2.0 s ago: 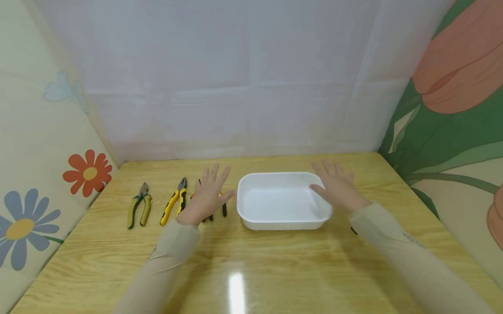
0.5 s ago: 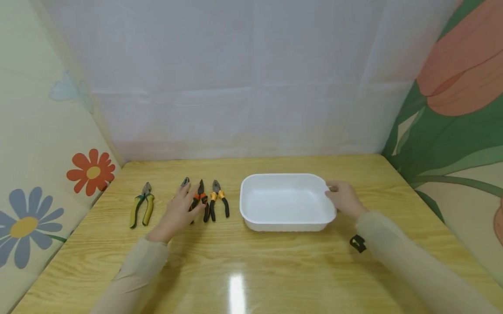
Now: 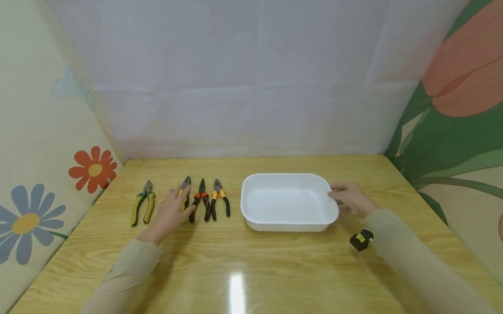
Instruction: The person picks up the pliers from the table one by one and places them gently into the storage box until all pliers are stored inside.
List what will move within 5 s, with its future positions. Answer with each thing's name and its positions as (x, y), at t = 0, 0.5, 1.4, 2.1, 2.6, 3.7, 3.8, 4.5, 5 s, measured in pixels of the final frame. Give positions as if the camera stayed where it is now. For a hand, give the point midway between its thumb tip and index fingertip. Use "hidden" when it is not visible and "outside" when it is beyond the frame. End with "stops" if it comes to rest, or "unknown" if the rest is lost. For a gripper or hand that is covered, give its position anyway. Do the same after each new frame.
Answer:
left hand: (194, 196) (179, 199) (164, 203) (161, 203) (160, 201) (154, 199) stops

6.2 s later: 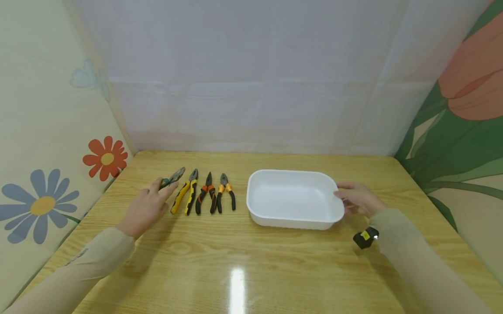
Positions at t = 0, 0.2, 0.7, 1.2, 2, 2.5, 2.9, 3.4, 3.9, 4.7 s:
green and olive-yellow handled pliers: (166, 183) (169, 182) (178, 181) (185, 179) (199, 178) (207, 179) (215, 180) (224, 181) (234, 182) (253, 184)
left hand: (173, 193) (175, 193) (185, 193) (191, 190) (204, 189) (210, 190) (217, 193) (227, 193) (235, 196) (254, 198)

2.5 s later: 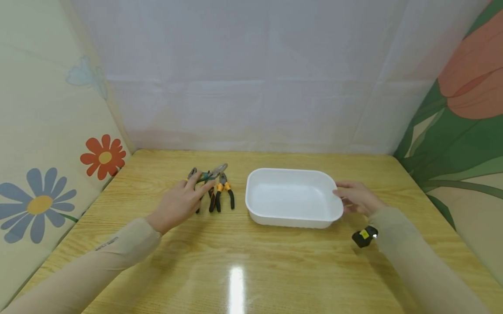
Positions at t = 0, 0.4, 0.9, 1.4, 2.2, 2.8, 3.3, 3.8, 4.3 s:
green and olive-yellow handled pliers: (206, 178) (213, 179) (223, 180) (233, 181) (252, 183) (268, 185) (278, 186) (286, 189) (293, 195)
left hand: (209, 189) (215, 192) (226, 192) (234, 195) (253, 197) (267, 199) (278, 198) (286, 200) (295, 204)

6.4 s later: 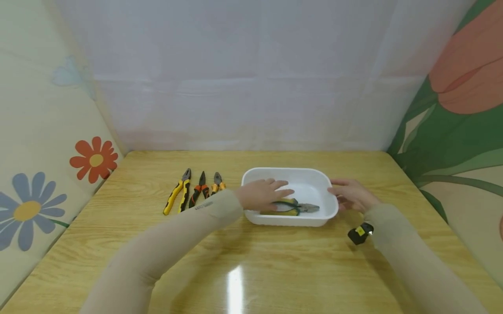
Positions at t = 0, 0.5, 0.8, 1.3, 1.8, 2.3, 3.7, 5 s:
left hand: (291, 202) (279, 193) (271, 189) (259, 187) (247, 186) (235, 185) (207, 193) (188, 196)

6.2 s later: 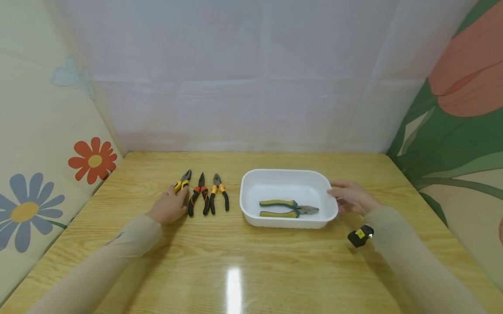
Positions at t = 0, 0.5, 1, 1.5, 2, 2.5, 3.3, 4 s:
yellow and black handled pliers: (180, 187) (179, 186) (178, 185) (178, 185) (176, 181) (175, 178) (180, 175) (189, 173)
left hand: (188, 197) (186, 195) (185, 195) (185, 195) (182, 192) (180, 189) (183, 187) (191, 187)

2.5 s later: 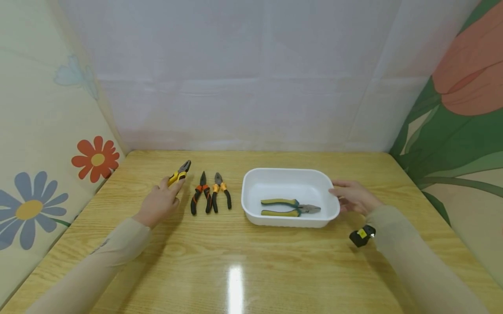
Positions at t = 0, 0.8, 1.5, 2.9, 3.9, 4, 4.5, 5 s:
yellow and black handled pliers: (177, 177) (181, 173) (191, 172) (214, 173) (230, 174) (232, 175) (244, 176) (255, 178)
left hand: (182, 188) (184, 186) (193, 185) (216, 186) (230, 188) (233, 188) (244, 190) (253, 193)

